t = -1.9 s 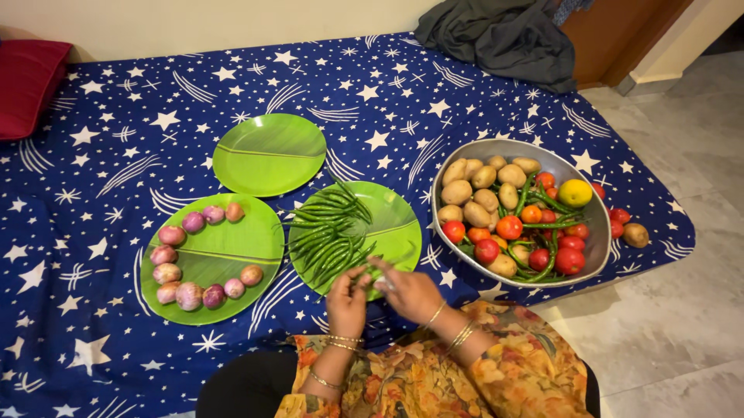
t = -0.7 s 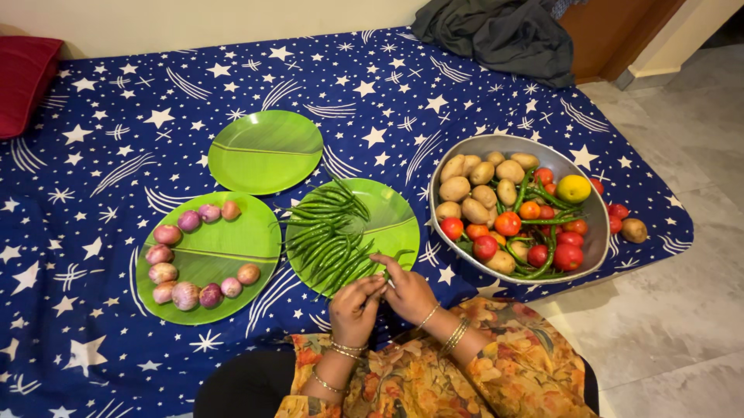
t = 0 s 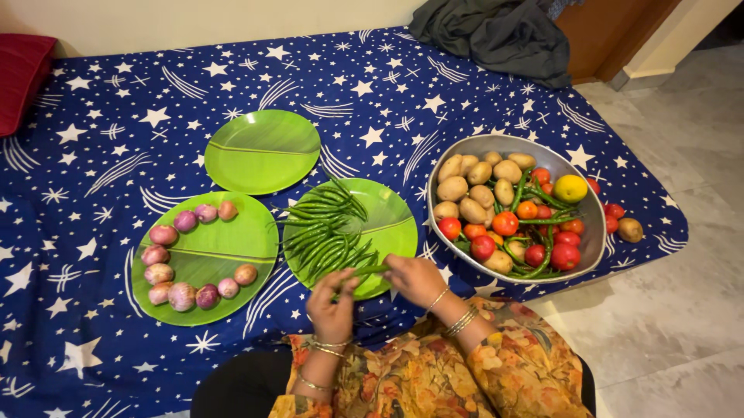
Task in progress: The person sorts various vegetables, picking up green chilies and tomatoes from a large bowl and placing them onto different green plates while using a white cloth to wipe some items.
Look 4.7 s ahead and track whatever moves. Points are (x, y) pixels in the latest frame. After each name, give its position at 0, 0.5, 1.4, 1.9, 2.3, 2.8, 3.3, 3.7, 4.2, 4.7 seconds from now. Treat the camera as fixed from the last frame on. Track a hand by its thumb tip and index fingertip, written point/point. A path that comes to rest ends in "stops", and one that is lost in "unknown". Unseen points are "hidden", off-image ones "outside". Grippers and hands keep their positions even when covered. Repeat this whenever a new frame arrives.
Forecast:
white cloth: (393, 289) (406, 287) (413, 254) (412, 253) (464, 228) (549, 207) (514, 230) (516, 229) (536, 213) (465, 222)
curved green chili: (367, 271) (374, 270) (379, 272) (373, 271) (371, 271) (374, 267) (367, 260) (367, 261) (368, 260) (370, 256)
long green chili: (546, 221) (546, 221) (546, 221) (546, 221) (546, 221) (554, 219) (560, 217) (559, 217) (515, 223) (450, 231)
left hand: (354, 279)/(351, 271) (350, 270)/(351, 275) (369, 292)/(359, 294) (360, 290)/(351, 289) (362, 294)/(352, 286) (375, 292)/(367, 286) (383, 293)/(365, 275) (382, 296)/(368, 279) (382, 296)/(367, 272) (380, 286)/(369, 261)
right hand: (384, 274)/(390, 268) (400, 260)/(401, 271) (412, 239)/(410, 239) (407, 244)/(405, 243) (466, 216)/(459, 211) (537, 210)/(562, 198) (515, 212)/(520, 208) (520, 209)/(525, 206) (537, 200)/(546, 193) (450, 225)/(453, 213)

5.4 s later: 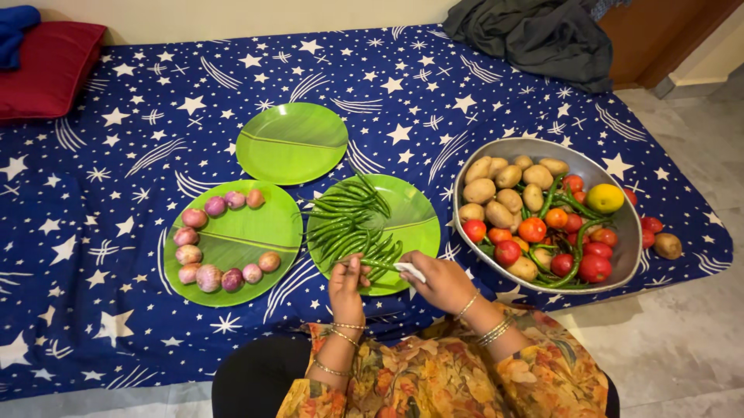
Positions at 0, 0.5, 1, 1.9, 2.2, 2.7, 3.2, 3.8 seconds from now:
white cloth: (410, 272) (435, 246) (410, 272) (391, 289) (433, 330) (439, 316) (454, 322) hidden
long green chili: (378, 265) (351, 226) (439, 254) (403, 300) (417, 303) (375, 293) (416, 298) (363, 257)
left hand: (353, 260)/(361, 257) (345, 261)/(340, 252) (400, 282)/(400, 274) (374, 302)/(380, 302) (383, 307)/(385, 312) (363, 296)/(373, 299) (386, 303)/(385, 298) (348, 287)/(357, 286)
right hand: (402, 277)/(404, 265) (420, 248)/(421, 242) (410, 256)/(410, 268) (385, 312)/(383, 287) (416, 290)/(418, 296) (436, 285)/(426, 279) (462, 281)/(455, 282) (441, 367)/(432, 360)

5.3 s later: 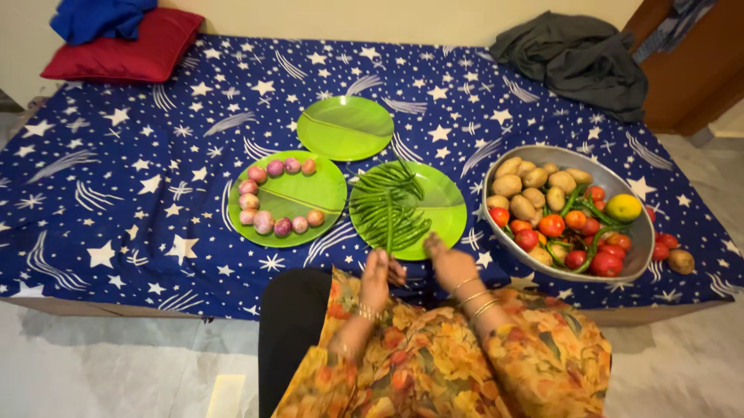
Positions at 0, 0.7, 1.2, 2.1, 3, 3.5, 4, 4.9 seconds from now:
white cloth: hidden hidden hidden (435, 279) (417, 271) (457, 255) (480, 250) (439, 269)
long green chili: (389, 223) (428, 264) (453, 272) (430, 255) (413, 238) (436, 282) (432, 255) (431, 278)
left hand: (382, 253)/(393, 259) (429, 302)/(427, 300) (429, 300)/(425, 290) (408, 279)/(415, 287) (407, 282)/(407, 279) (425, 295)/(424, 296) (418, 289)/(419, 291) (422, 296)/(424, 298)
right hand: (440, 258)/(428, 238) (449, 254)/(452, 254) (426, 269)/(425, 280) (445, 258)/(446, 238) (416, 272)/(404, 267) (459, 251)/(440, 253) (477, 247)/(479, 233) (449, 270)/(432, 253)

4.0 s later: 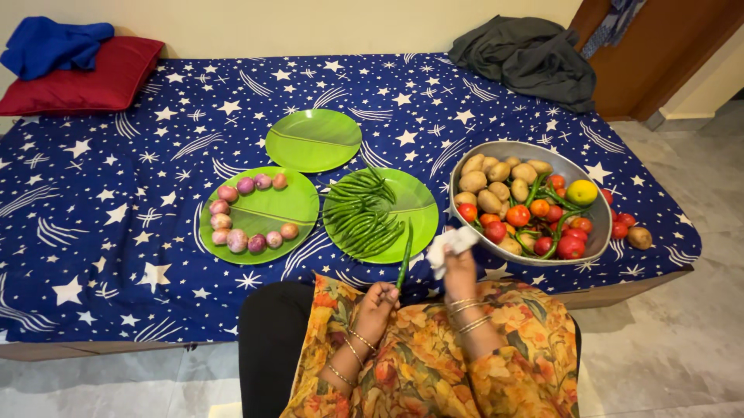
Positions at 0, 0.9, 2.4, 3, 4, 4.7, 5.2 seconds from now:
white cloth: (450, 247) (412, 269) (440, 249) (394, 273) (483, 241) (436, 249) (401, 271)
long green chili: (406, 257) (406, 279) (411, 261) (401, 250) (403, 262) (415, 274) (408, 266)
right hand: (447, 245)/(448, 231) (421, 269)/(404, 254) (453, 245)/(440, 239) (398, 273)/(389, 259) (482, 238)/(483, 229) (435, 248)/(427, 251) (399, 271)/(396, 274)

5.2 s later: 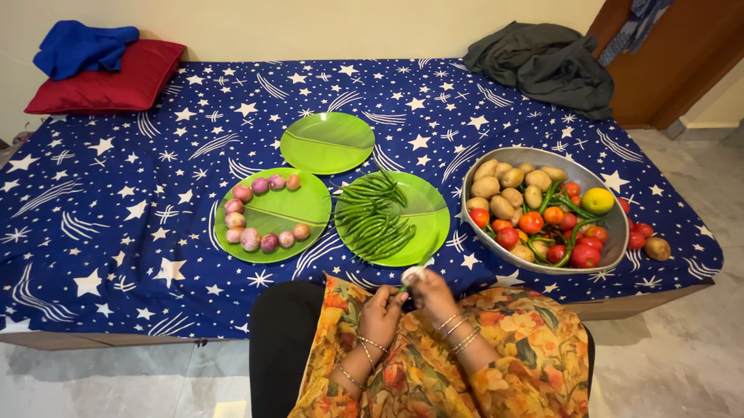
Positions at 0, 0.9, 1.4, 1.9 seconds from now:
white cloth: (413, 275) (523, 179) (589, 180) (535, 195)
long green chili: (420, 269) (404, 223) (399, 240) (393, 247)
left hand: (405, 294)/(397, 295) (383, 237)/(373, 237) (393, 259)/(383, 262) (388, 266)/(371, 275)
right hand: (411, 274)/(408, 278) (521, 176)/(517, 182) (583, 179)/(579, 180) (535, 196)/(535, 191)

